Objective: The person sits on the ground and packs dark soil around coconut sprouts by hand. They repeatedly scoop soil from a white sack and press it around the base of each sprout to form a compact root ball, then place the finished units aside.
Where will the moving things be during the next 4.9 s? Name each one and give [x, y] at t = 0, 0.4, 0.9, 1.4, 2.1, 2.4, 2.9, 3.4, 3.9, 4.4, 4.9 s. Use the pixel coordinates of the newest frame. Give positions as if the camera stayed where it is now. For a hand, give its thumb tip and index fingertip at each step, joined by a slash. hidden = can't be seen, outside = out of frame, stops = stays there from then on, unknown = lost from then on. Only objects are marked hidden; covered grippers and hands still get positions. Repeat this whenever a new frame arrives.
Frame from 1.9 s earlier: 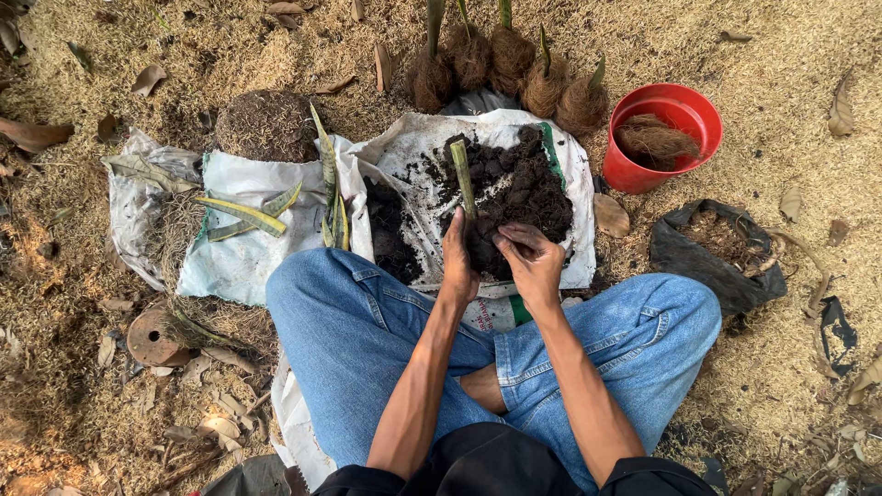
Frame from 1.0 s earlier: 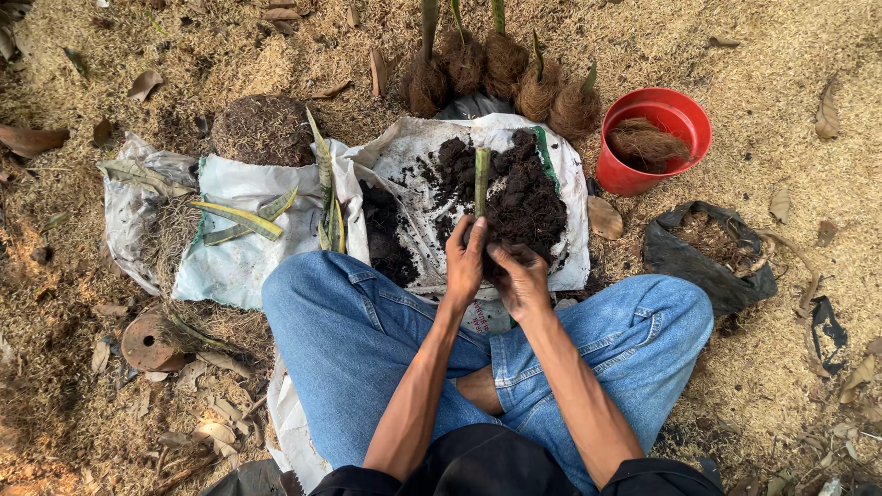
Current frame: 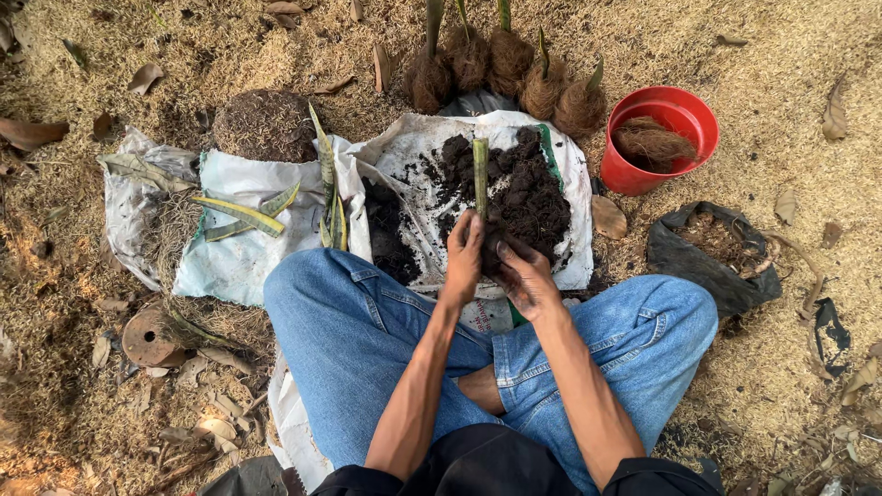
left hand: [480, 219]/[491, 224] [470, 222]/[486, 230] [481, 221]/[492, 225] [490, 225]/[499, 223] [479, 224]/[490, 217] [482, 219]/[493, 229] [478, 218]/[497, 212] [491, 226]/[509, 221] [498, 233]/[499, 237] [484, 218]/[495, 241] [465, 216]/[485, 226]
right hand: [504, 248]/[497, 234] [500, 251]/[502, 242] [503, 252]/[504, 237] [501, 254]/[503, 237] [489, 256]/[490, 244] [485, 258]/[488, 242] [502, 255]/[499, 245] [509, 250]/[500, 246] [508, 253]/[498, 247] [498, 260]/[493, 251] [491, 256]/[485, 262]

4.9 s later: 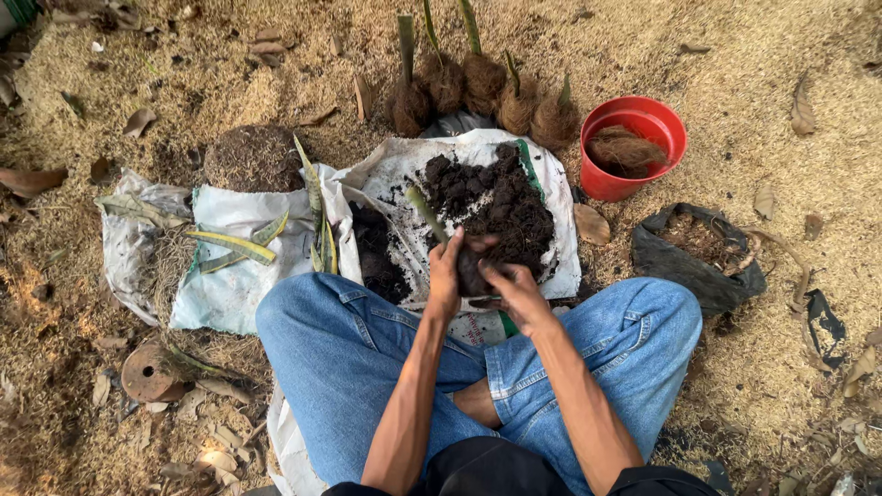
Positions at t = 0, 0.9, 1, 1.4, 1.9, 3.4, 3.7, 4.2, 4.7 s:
dark soil ball with green leaf cutting: [466, 266] [485, 269] [459, 263] [434, 262] [451, 258] [471, 260] [480, 263] stops
left hand: [456, 231]/[477, 241] [475, 239]/[485, 244] [441, 231]/[454, 235] [403, 230]/[430, 233] [430, 226]/[448, 234] [455, 239]/[474, 241] [461, 238]/[479, 246] [471, 245]/[482, 249] [456, 243]/[482, 248]
right hand: [485, 269]/[480, 276] [531, 243]/[497, 236] [532, 232]/[510, 224] [502, 274]/[475, 243] [499, 254]/[488, 233] [505, 252]/[508, 234] [490, 256]/[490, 244] [498, 255]/[503, 237] [520, 246]/[524, 234]

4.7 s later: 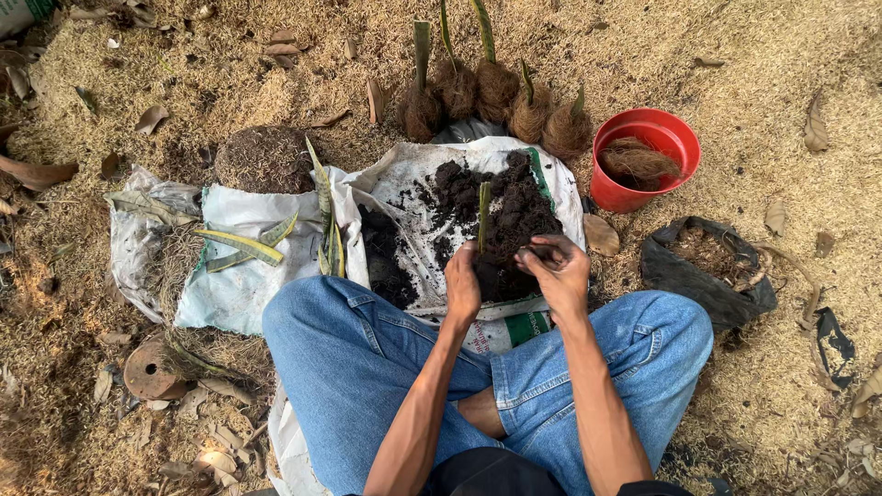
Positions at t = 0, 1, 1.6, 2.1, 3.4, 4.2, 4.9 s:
dark soil ball with green leaf cutting: [485, 271] [485, 265] [464, 265] [480, 269] [484, 274] stops
left hand: [462, 249]/[488, 255] [511, 270]/[495, 254] [457, 234]/[465, 244] [462, 235]/[484, 245] [481, 245]/[494, 239] [484, 241]/[503, 235] [490, 242]/[502, 236]
right hand: [526, 254]/[531, 242] [513, 262]/[509, 254] [554, 267]/[560, 251] [515, 258]/[516, 246] [494, 265]/[491, 251] [504, 269]/[503, 248] [502, 268]/[491, 251]

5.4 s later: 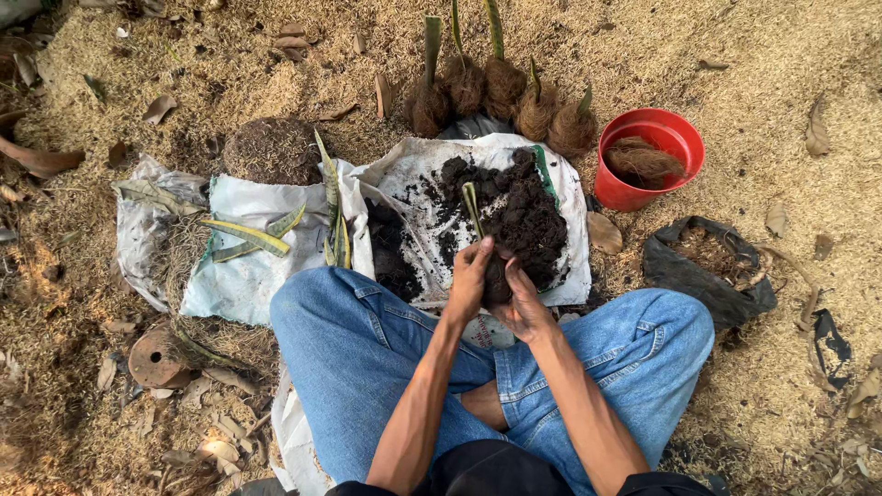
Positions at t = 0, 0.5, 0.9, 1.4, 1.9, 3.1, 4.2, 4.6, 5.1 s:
dark soil ball with green leaf cutting: [493, 273] [486, 268] [492, 269] [498, 268] [490, 266] [465, 260] stops
left hand: [490, 238]/[508, 254] [483, 244]/[488, 236] [487, 243]/[501, 237] [482, 242]/[511, 243] [471, 234]/[496, 241] [452, 238]/[459, 238] [451, 235]/[458, 235] [458, 231]/[464, 234] [449, 229]/[457, 230]
right hand: [516, 263]/[494, 248] [506, 262]/[496, 240] [505, 264]/[497, 251] [527, 257]/[507, 243] [523, 260]/[500, 244] [477, 279]/[488, 256] [469, 277]/[481, 255] [479, 275]/[483, 261] [475, 272]/[483, 257]

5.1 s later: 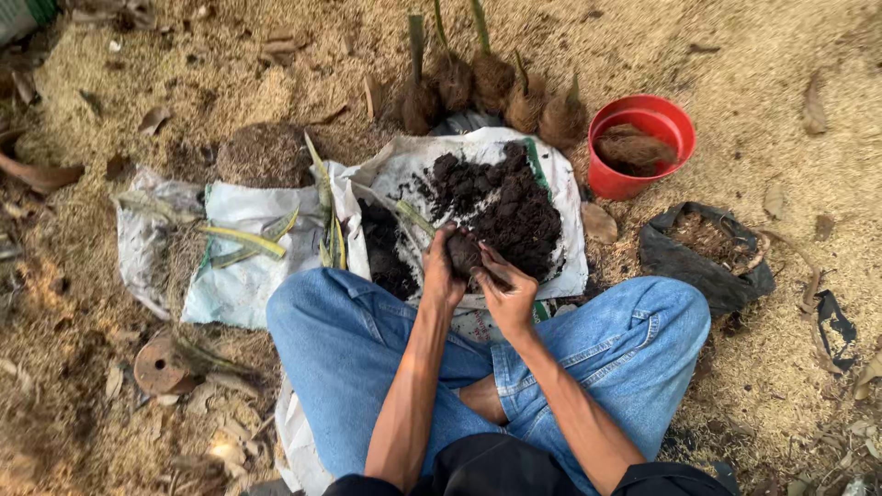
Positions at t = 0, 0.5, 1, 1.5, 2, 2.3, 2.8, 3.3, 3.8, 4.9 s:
dark soil ball with green leaf cutting: [460, 251] [482, 260] [475, 260] [472, 254] [437, 240] [454, 237] [468, 230] [478, 230] [498, 251] [494, 259]
left hand: [447, 226]/[455, 226] [477, 232]/[489, 237] [466, 228]/[488, 230] [457, 228]/[474, 221] [413, 218]/[431, 210] [431, 209]/[448, 206] [441, 210]/[453, 201] [450, 213]/[473, 205] [479, 224]/[498, 223] [480, 238]/[500, 232]
right hand: [475, 267]/[482, 252] [496, 256]/[492, 250] [495, 259]/[484, 252] [476, 273]/[488, 243] [546, 239]/[527, 243] [529, 232]/[530, 220] [516, 223]/[506, 200] [568, 234]/[563, 225] [542, 240]/[542, 225] [518, 247]/[516, 224]

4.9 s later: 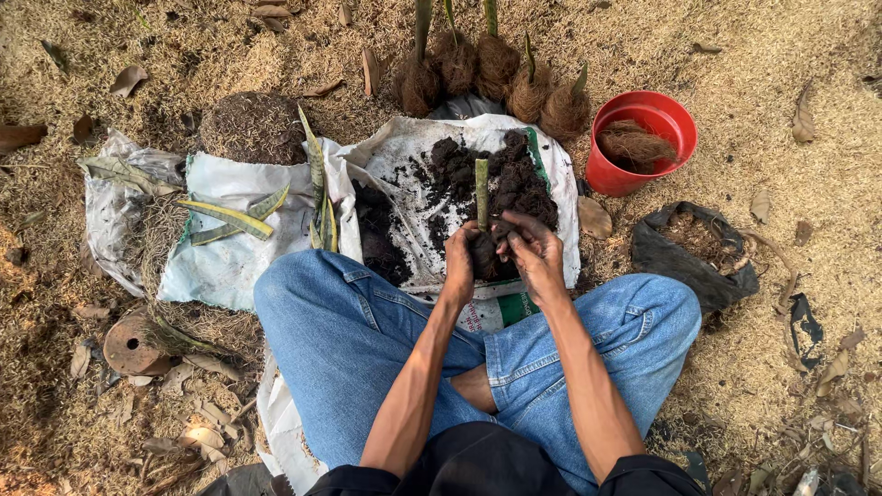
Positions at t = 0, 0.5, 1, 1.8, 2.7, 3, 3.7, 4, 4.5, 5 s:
left hand: [470, 227]/[490, 222] [482, 221]/[495, 224] [477, 217]/[486, 221] [496, 228]/[493, 222] [480, 224]/[482, 215] [484, 233]/[492, 219] [491, 241]/[495, 232] [483, 235]/[493, 219] [477, 240]/[489, 229] [470, 233]/[472, 218]
right hand: [508, 238]/[508, 215] [499, 244]/[502, 232] [515, 235]/[517, 220] [513, 241]/[506, 227] [491, 257]/[495, 229] [489, 259]/[495, 234] [509, 249]/[494, 228] [490, 255]/[489, 236] [475, 266]/[487, 234] [473, 268]/[494, 233]

